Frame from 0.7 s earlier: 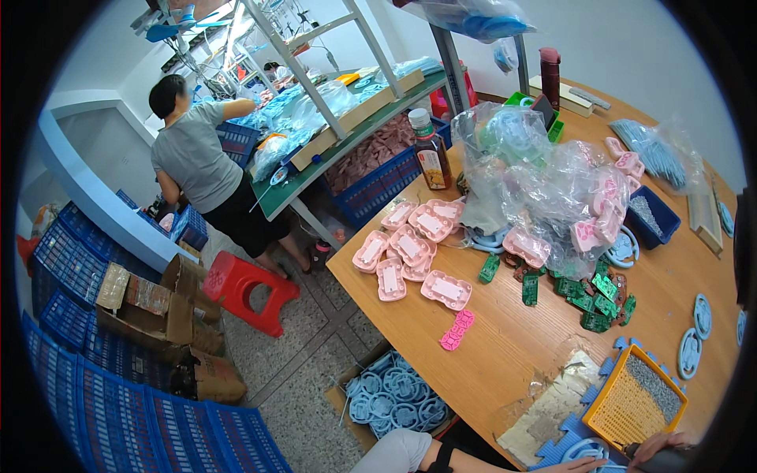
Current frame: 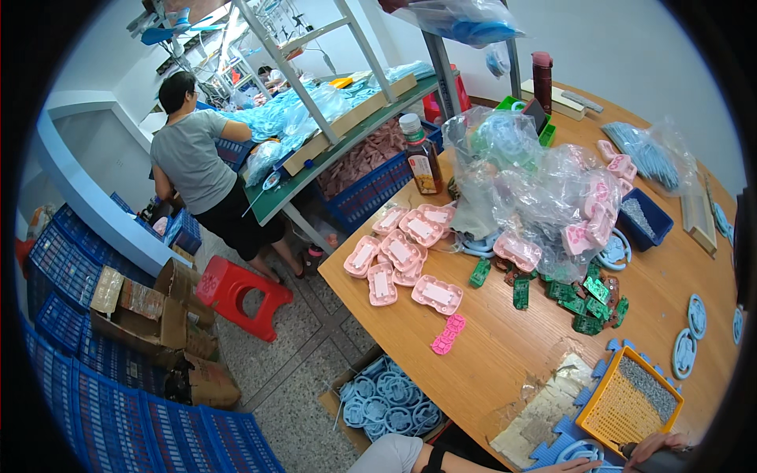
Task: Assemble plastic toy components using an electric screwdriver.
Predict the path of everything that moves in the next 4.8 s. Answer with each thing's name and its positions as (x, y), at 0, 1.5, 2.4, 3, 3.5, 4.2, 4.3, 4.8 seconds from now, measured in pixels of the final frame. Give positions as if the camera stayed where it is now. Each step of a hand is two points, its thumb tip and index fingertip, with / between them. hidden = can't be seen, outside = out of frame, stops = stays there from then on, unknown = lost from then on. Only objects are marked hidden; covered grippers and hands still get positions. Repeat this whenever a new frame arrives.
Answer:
grey electric screwdriver: (667, 462) hidden outside outside hidden (686, 434) stops
light blue toy steering wheel with rod: (581, 458) (573, 472) (571, 469) stops
left hand: outside outside/(596, 464) outside/(589, 472) stops

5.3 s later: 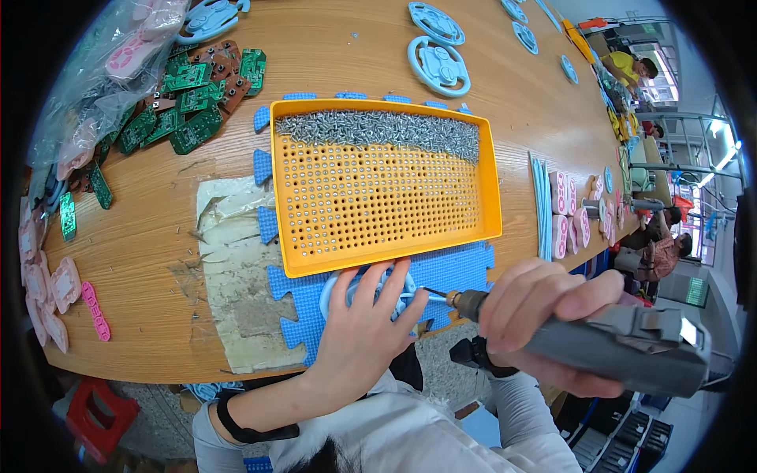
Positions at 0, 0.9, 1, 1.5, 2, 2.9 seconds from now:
grey electric screwdriver: (591, 339) (551, 355) (563, 340) (610, 275) (550, 258) (542, 199)
light blue toy steering wheel with rod: (369, 300) (368, 300) (369, 297) (371, 325) (273, 449) (201, 449)
left hand: (406, 342)/(422, 297) (408, 338)/(416, 295) (408, 337)/(416, 295) (384, 366)/(415, 323) outside/(262, 427) (173, 458)/(172, 447)
right hand: (607, 410)/(580, 302) (523, 419)/(484, 319) (533, 408)/(479, 315) (585, 349)/(483, 251) (522, 316)/(481, 215) (583, 246)/(509, 156)

